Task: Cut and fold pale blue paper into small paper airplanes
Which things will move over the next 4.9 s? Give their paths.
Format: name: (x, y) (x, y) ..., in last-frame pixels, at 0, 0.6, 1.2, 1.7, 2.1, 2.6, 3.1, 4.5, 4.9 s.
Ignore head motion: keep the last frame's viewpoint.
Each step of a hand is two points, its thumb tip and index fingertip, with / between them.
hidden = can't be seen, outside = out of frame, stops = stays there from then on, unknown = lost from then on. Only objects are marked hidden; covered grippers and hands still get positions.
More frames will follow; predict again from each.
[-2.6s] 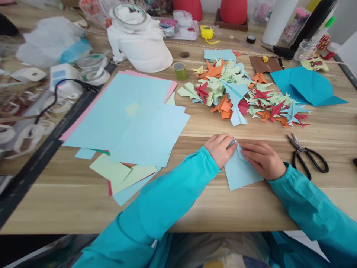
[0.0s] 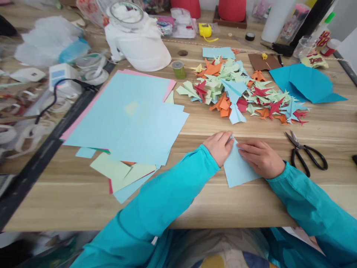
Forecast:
left hand: (233, 139)/(233, 133) (233, 145)/(236, 139) (240, 155)/(235, 140) (239, 156)/(236, 142) (239, 156)/(235, 142) (238, 156)/(236, 141) (238, 153)/(236, 138) (239, 153)/(236, 139) (240, 156)/(237, 139)
right hand: (245, 156)/(237, 155) (245, 156)/(238, 153) (244, 156)/(238, 154) (243, 156)/(237, 154) (243, 156)/(237, 154) (243, 156)/(237, 154) (243, 156)/(238, 154) (254, 180)/(255, 168) (245, 164)/(244, 148)

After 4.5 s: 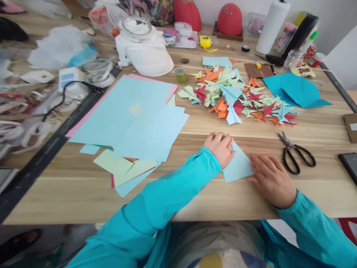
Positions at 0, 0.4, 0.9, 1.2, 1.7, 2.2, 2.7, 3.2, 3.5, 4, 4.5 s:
pale blue folded paper: (238, 165) (234, 164) (235, 163) (234, 163) (236, 165) (236, 162) (236, 162) (230, 163) stops
left hand: (235, 151)/(233, 139) (236, 154)/(233, 139) (236, 162)/(234, 151) (237, 162)/(235, 152) (235, 164)/(232, 157) (236, 164)/(235, 152) (235, 165)/(235, 153) (224, 147)/(225, 144) (223, 147)/(223, 145) (220, 148)/(219, 144) (222, 147)/(223, 146)
right hand: (249, 176)/(250, 165) (241, 161)/(239, 147) (232, 161)/(235, 143) (231, 162)/(232, 141) (225, 156)/(228, 135) (237, 172)/(237, 149) (248, 169)/(246, 161) (231, 147)/(227, 144) (231, 148)/(229, 147) (230, 151)/(229, 148) (229, 150)/(228, 147)

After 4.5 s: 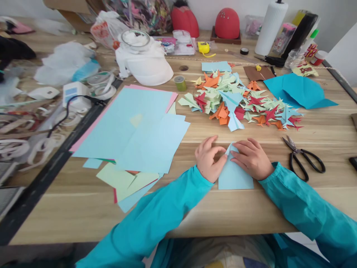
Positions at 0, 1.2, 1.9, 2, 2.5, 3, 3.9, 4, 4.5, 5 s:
left hand: (224, 155)/(226, 153) (226, 151)/(227, 150) (229, 155)/(231, 151) (230, 156)/(233, 152) (229, 154)/(233, 152) (232, 158)/(234, 157) stops
right hand: (232, 158)/(231, 154) (232, 159)/(231, 154) (232, 158)/(232, 155) (233, 157)/(232, 155) (233, 157)/(230, 152) (235, 153)/(230, 148) (235, 153)/(231, 141) stops

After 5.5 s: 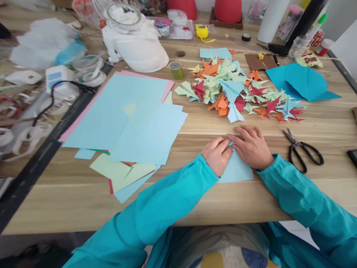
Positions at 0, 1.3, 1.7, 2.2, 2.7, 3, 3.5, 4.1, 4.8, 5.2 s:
left hand: (232, 151)/(232, 148) (233, 150)/(232, 148) (232, 150)/(231, 148) (233, 149)/(230, 149) (233, 150)/(232, 147) (233, 151)/(232, 147) (232, 150)/(232, 146) (231, 149)/(232, 147) (232, 150)/(231, 148) (230, 159)/(231, 156)

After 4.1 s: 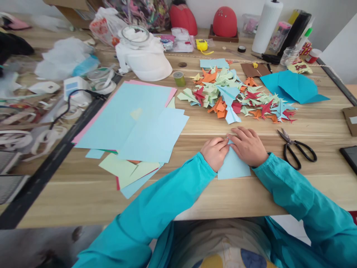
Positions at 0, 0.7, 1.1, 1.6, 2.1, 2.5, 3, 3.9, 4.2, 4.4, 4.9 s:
left hand: (229, 148)/(230, 147) (229, 148)/(229, 147) (228, 157)/(229, 155) (222, 176)/(224, 174) (227, 154)/(229, 153) (229, 148)/(231, 144) (226, 158)/(228, 156) (230, 153)/(228, 143) (231, 153)/(225, 144) (233, 155)/(226, 140) (239, 139)/(232, 145)
right hand: (231, 144)/(227, 135) (232, 144)/(227, 136) (231, 144)/(226, 136) (231, 144)/(226, 136) (231, 144)/(226, 136) (231, 144)/(226, 136) (231, 144)/(227, 135) (232, 143)/(234, 134) (231, 146)/(235, 142) (231, 147)/(234, 143) (228, 151)/(238, 153)

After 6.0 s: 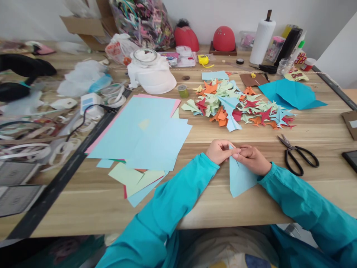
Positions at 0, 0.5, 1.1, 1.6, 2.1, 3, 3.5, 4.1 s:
pale blue folded paper: (240, 174) (239, 171) (237, 150) (232, 149) (236, 159) (239, 186) (246, 170) (255, 165)
left hand: (245, 151)/(236, 153) (240, 147)/(233, 150) (225, 132)/(219, 138) (221, 130)/(217, 135) (224, 136)/(223, 142) (243, 160)/(239, 168) (239, 158)/(232, 165) (232, 151)/(230, 159)
right hand: (232, 156)/(248, 162) (233, 153)/(247, 160) (245, 139)/(257, 152) (245, 143)/(254, 155) (260, 133)/(246, 151) (239, 150)/(247, 163) (251, 137)/(256, 150) (260, 128)/(263, 142)

